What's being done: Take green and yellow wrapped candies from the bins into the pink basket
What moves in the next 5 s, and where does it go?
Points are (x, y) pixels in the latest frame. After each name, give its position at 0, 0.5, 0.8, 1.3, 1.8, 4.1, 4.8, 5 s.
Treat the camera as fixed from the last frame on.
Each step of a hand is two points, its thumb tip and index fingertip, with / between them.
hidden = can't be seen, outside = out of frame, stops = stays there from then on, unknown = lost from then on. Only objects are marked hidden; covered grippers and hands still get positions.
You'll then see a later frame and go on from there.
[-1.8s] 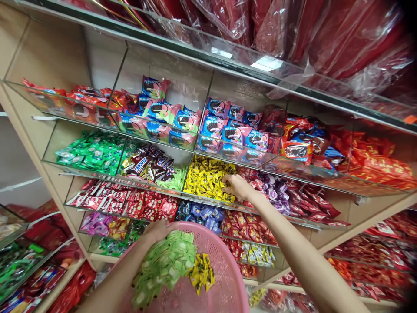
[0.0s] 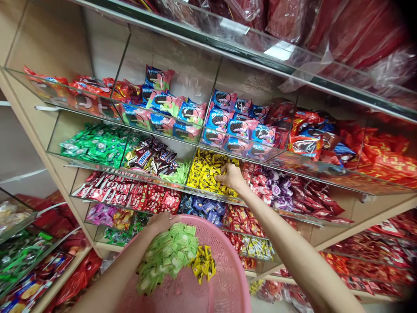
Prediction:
pink plastic basket: (190, 271) (186, 276) (186, 275) (186, 276) (186, 279) (184, 279) (185, 278) (185, 274)
handful of yellow wrapped candies: (220, 177) (229, 177) (230, 181) (204, 246) (201, 253) (197, 254) (198, 258) hidden
right hand: (216, 178)/(220, 171) (224, 176)/(229, 171) (222, 181)/(227, 175) (204, 252)/(203, 243) (205, 262)/(202, 251) (202, 242)/(199, 245) (199, 259)/(200, 250) (197, 257)/(201, 247)

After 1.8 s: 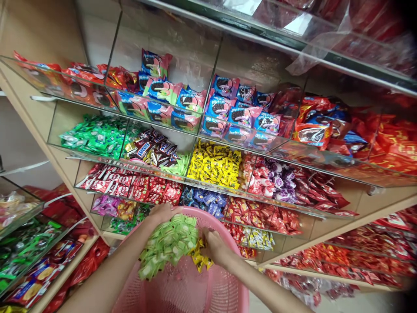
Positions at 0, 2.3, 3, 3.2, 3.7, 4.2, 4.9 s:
pink plastic basket: (186, 266) (185, 266) (186, 265) (186, 261) (189, 255) (188, 250) (189, 250)
right hand: (205, 250)/(203, 240) (203, 232)/(200, 235) (199, 248)/(200, 239) (198, 246)/(202, 237) (222, 167)/(226, 169) (215, 171)/(218, 168) (219, 168)/(219, 160)

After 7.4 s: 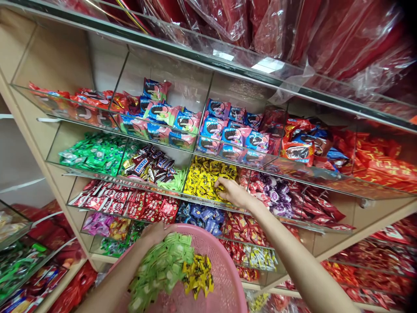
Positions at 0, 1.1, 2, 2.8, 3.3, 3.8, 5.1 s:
pink plastic basket: (185, 278) (182, 286) (180, 290) (179, 290) (180, 290) (183, 284) (183, 274)
handful of yellow wrapped candies: (220, 188) (221, 192) (196, 260) (194, 264) hidden hidden hidden
right hand: (220, 193)/(216, 188) (218, 199)/(216, 191) (199, 267)/(192, 262) (194, 272)/(194, 266) (202, 272)/(200, 265) (204, 225)/(202, 222) (211, 193)/(215, 193)

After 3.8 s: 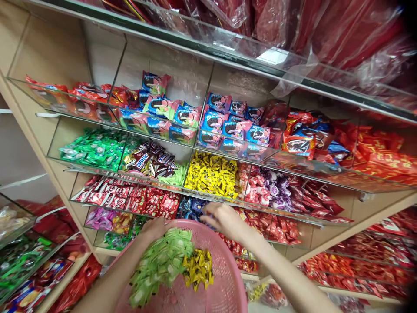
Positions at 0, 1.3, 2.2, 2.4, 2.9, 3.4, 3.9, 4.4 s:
pink plastic basket: (184, 275) (184, 265) (183, 262) (183, 263) (182, 262) (181, 263) stops
right hand: (204, 218)/(202, 216) (211, 188)/(215, 188) (209, 188)/(214, 187) (209, 188)/(213, 186) (209, 191)/(212, 186) (214, 185)/(215, 179) (208, 187)/(202, 177) (209, 187)/(206, 183)

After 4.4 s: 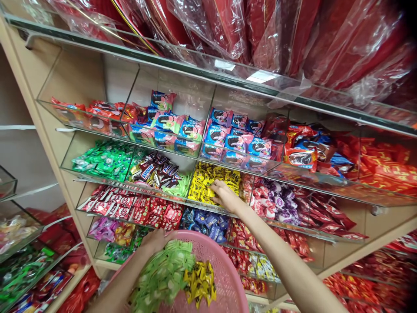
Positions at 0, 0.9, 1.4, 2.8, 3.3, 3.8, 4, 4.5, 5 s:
pink plastic basket: (184, 282) (183, 290) (183, 296) (178, 282) (182, 288) (182, 291) (181, 290) (174, 291) (174, 291)
handful of yellow wrapped candies: (213, 191) (212, 192) (209, 220) hidden hidden hidden hidden hidden hidden
left hand: (175, 233)/(165, 240) (176, 232)/(165, 240) (177, 232)/(164, 238) (172, 229)/(159, 236) (177, 235)/(165, 241) (196, 236)/(184, 241) (200, 237)/(189, 238) (195, 232)/(185, 234) (195, 231)/(185, 234)
right hand: (213, 198)/(210, 194) (211, 197)/(211, 195) (209, 226)/(208, 224) (202, 261)/(208, 250) (218, 247)/(216, 250) (208, 246)/(207, 249) (210, 242)/(210, 246) (218, 190)/(217, 183) (210, 187)/(215, 184)

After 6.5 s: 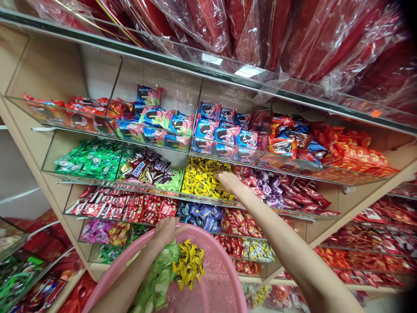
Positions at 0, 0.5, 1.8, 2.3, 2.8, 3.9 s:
pink plastic basket: (169, 278) (169, 277) (169, 275) (169, 269) (170, 271) (167, 298)
handful of yellow wrapped candies: hidden hidden hidden (212, 179) (210, 181) (190, 261)
right hand: (218, 187)/(216, 180) (216, 183)/(219, 179) (212, 186)/(211, 179) (210, 184)/(210, 178) (208, 187)/(210, 183) (192, 285)/(194, 273)

